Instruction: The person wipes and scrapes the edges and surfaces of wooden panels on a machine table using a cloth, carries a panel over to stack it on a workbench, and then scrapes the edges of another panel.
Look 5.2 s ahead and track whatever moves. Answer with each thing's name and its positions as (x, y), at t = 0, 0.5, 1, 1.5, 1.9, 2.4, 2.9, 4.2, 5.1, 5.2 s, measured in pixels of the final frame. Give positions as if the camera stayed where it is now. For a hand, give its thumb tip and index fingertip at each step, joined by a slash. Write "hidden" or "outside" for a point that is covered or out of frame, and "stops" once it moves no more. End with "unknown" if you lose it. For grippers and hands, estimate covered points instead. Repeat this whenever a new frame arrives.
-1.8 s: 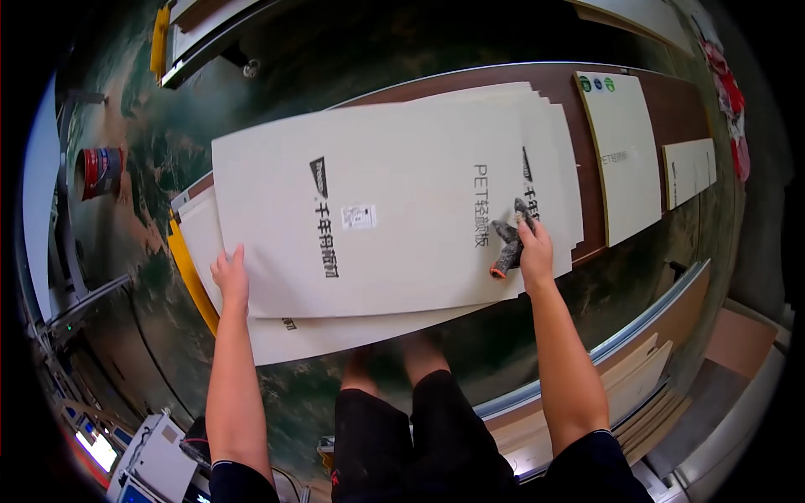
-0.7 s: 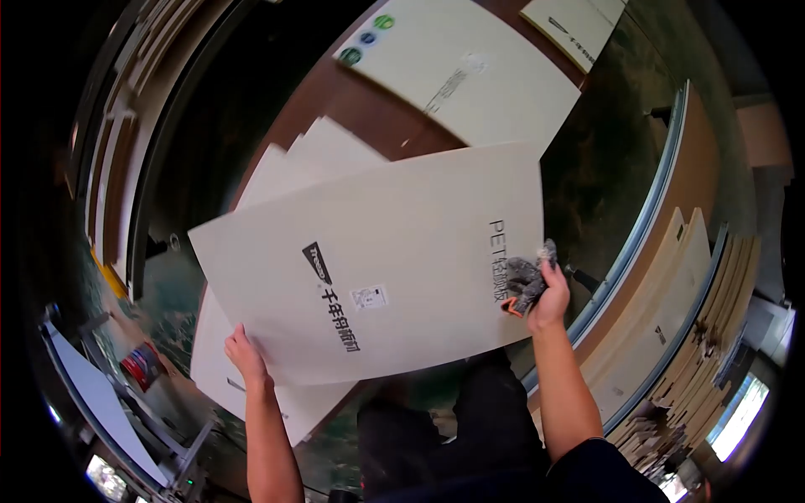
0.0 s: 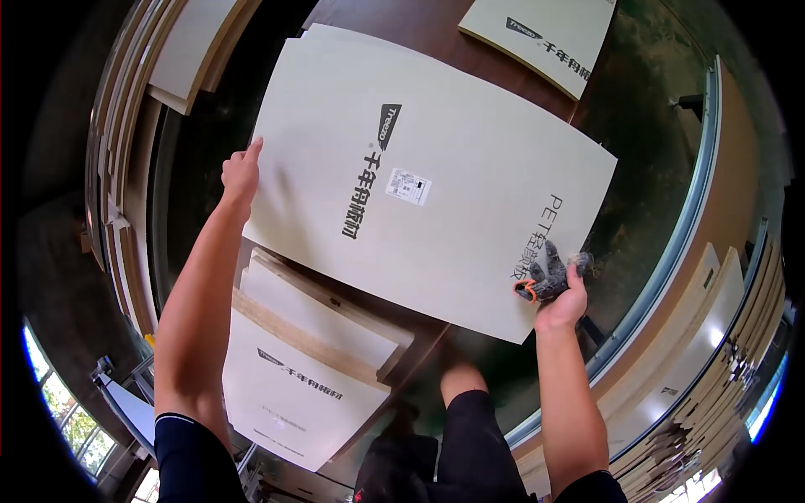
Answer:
gray work glove used as a cloth: (548, 277) (536, 290) (523, 277) (397, 379) (357, 380) (309, 377) (249, 352) (239, 346) (333, 417) (358, 477)
medium wide white panel: (421, 186) (408, 173) (380, 170) (327, 208) stops
large long white panel: (289, 400) (289, 400) (289, 400) (289, 400) (326, 378) (315, 379) stops
left hand: (258, 140)/(250, 156) (261, 164)/(242, 163) (289, 221)/(298, 216) (338, 424)/(348, 416) (329, 464)/(347, 457) (319, 458)/(331, 447) (350, 476)/(361, 469) (365, 495)/(373, 491) (432, 495)/(440, 490) (435, 498)/(442, 494)
right hand: (576, 263)/(570, 250) (554, 274)/(547, 262) (544, 258)/(538, 249) (384, 356)/(388, 350) (342, 372)/(349, 364) (282, 372)/(297, 363) (261, 361)/(253, 347) (244, 341)/(241, 338) (355, 433)/(348, 431) (360, 470)/(354, 470)

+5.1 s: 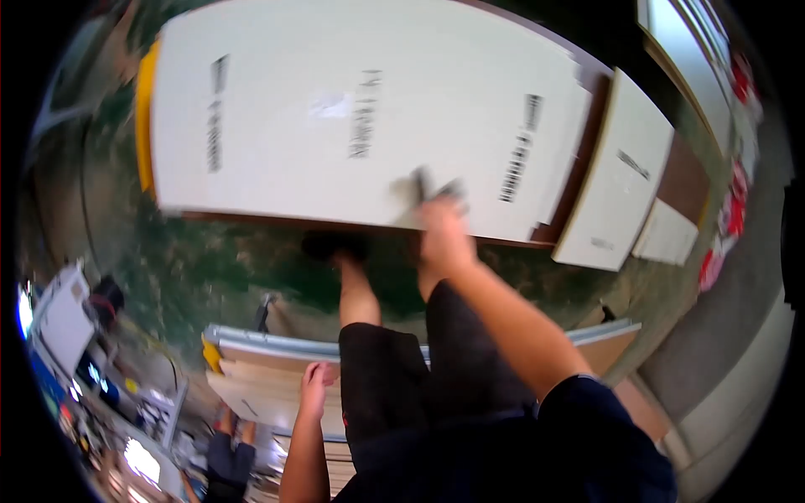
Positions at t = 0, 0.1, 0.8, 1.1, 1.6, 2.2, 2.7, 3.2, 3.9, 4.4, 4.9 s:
gray work glove used as a cloth: (434, 192) (310, 280) (146, 181) (163, 158) (77, 379) (83, 276) (85, 331) (110, 402) (108, 391) (126, 444) (131, 444)
left hand: (322, 365)/(328, 363) (316, 372)/(323, 370) (261, 402)/(270, 400) (252, 409)/(260, 406) (196, 408)/(203, 404) (159, 415)/(161, 410) (185, 399)/(186, 396) (170, 401)/(171, 399) (145, 440)/(144, 435) (145, 456)/(145, 454) (147, 454)/(150, 453)
right hand: (434, 231)/(423, 220) (343, 275)/(328, 267) (158, 197)/(151, 184) (175, 199)/(174, 185) (75, 379)/(77, 377) (85, 280)/(87, 276) (82, 330)/(86, 332) (108, 403)/(109, 402) (106, 392)/(108, 391) (125, 446)/(127, 445) (131, 446)/(133, 444)

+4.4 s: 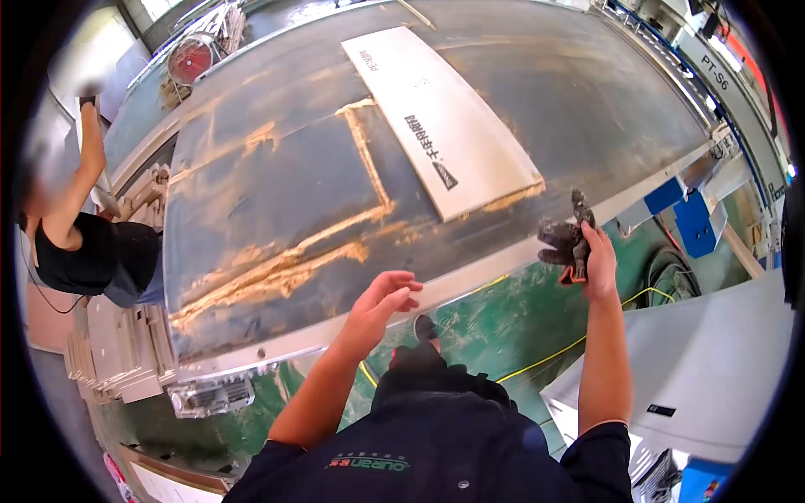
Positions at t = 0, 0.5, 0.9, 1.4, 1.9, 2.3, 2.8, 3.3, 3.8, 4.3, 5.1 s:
gray work glove used as a cloth: (567, 241) (549, 164) (539, 156) (554, 158) (607, 233) (657, 225) (593, 280) (600, 260) (545, 303) (528, 277) (507, 198)
narrow white panel: (434, 111) (434, 111) (434, 111) (447, 107) (495, 164) (504, 176) (510, 191) (508, 191) (505, 187) (501, 173) (460, 195)
left hand: (402, 292)/(413, 279) (429, 191)/(421, 184) (441, 188)/(424, 188) (450, 190)/(444, 192) (531, 293)/(530, 288) (530, 296)/(520, 297) (544, 289)/(538, 286) (541, 290)/(536, 287) (511, 281)/(531, 285) (508, 287)/(528, 288) (467, 358)/(470, 336)
right hand: (587, 222)/(571, 219) (557, 144)/(544, 151) (541, 142)/(540, 152) (555, 142)/(551, 151) (612, 212)/(603, 216) (658, 227)/(656, 226) (600, 294)/(597, 275) (617, 266)/(613, 258) (563, 322)/(554, 319) (543, 282)/(530, 273) (532, 209)/(519, 201)

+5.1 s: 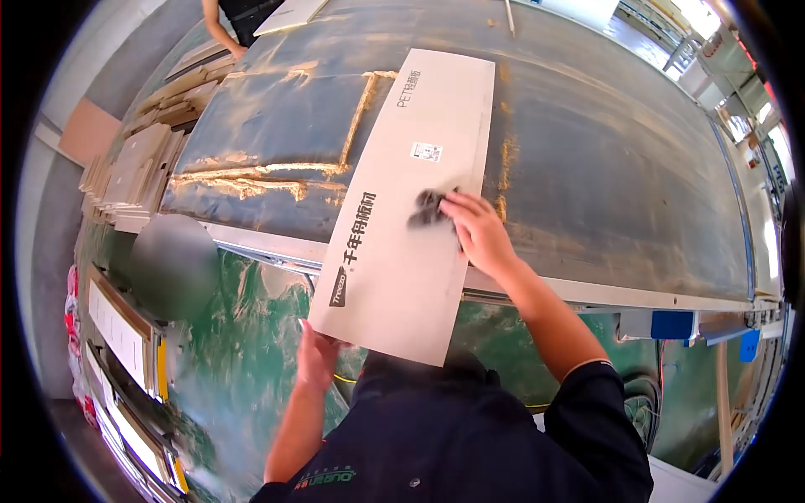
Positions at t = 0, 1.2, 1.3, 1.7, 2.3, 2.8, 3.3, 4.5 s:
gray work glove used as a cloth: (431, 207) (375, 178) (391, 153) (432, 73) (305, 127) (229, 219) (189, 293) (185, 325)
narrow white panel: (415, 189) (301, 242) (302, 241) (315, 243) (321, 250) (316, 245) (259, 268) (245, 288)
left hand: (310, 320)/(336, 309) (202, 369)/(219, 360) (200, 368)/(217, 360) (199, 366)/(216, 365) (198, 366)/(217, 367) (201, 373)/(223, 372) (186, 366)/(211, 359) (194, 377)/(218, 361)
right hand: (455, 233)/(441, 216) (413, 186)/(389, 174) (426, 160)/(404, 148) (437, 81)/(431, 68) (319, 135)/(312, 131) (236, 240)/(230, 235) (196, 306)/(191, 300) (185, 335)/(185, 332)

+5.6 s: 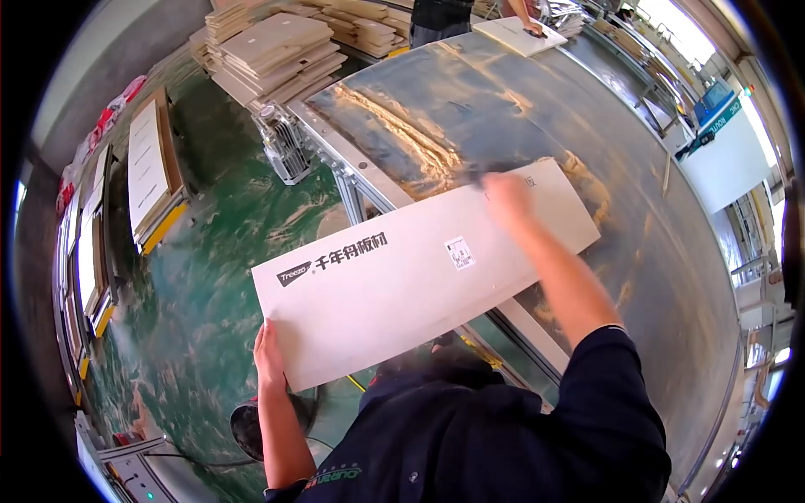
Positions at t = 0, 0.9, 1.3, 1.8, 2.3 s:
gray work glove used as a cloth: (485, 180) (522, 166) (320, 238) (229, 251) (280, 388)
narrow white panel: (428, 274) (438, 264) (424, 275) (397, 286) (396, 288)
left hand: (267, 320)/(278, 316) (264, 325)/(278, 318) (268, 325)/(281, 318) (266, 324)/(286, 314) (239, 327)/(286, 323)
right hand: (487, 189)/(488, 192) (515, 181)/(515, 186) (315, 254)/(316, 250) (248, 235)/(248, 233) (308, 400)/(300, 395)

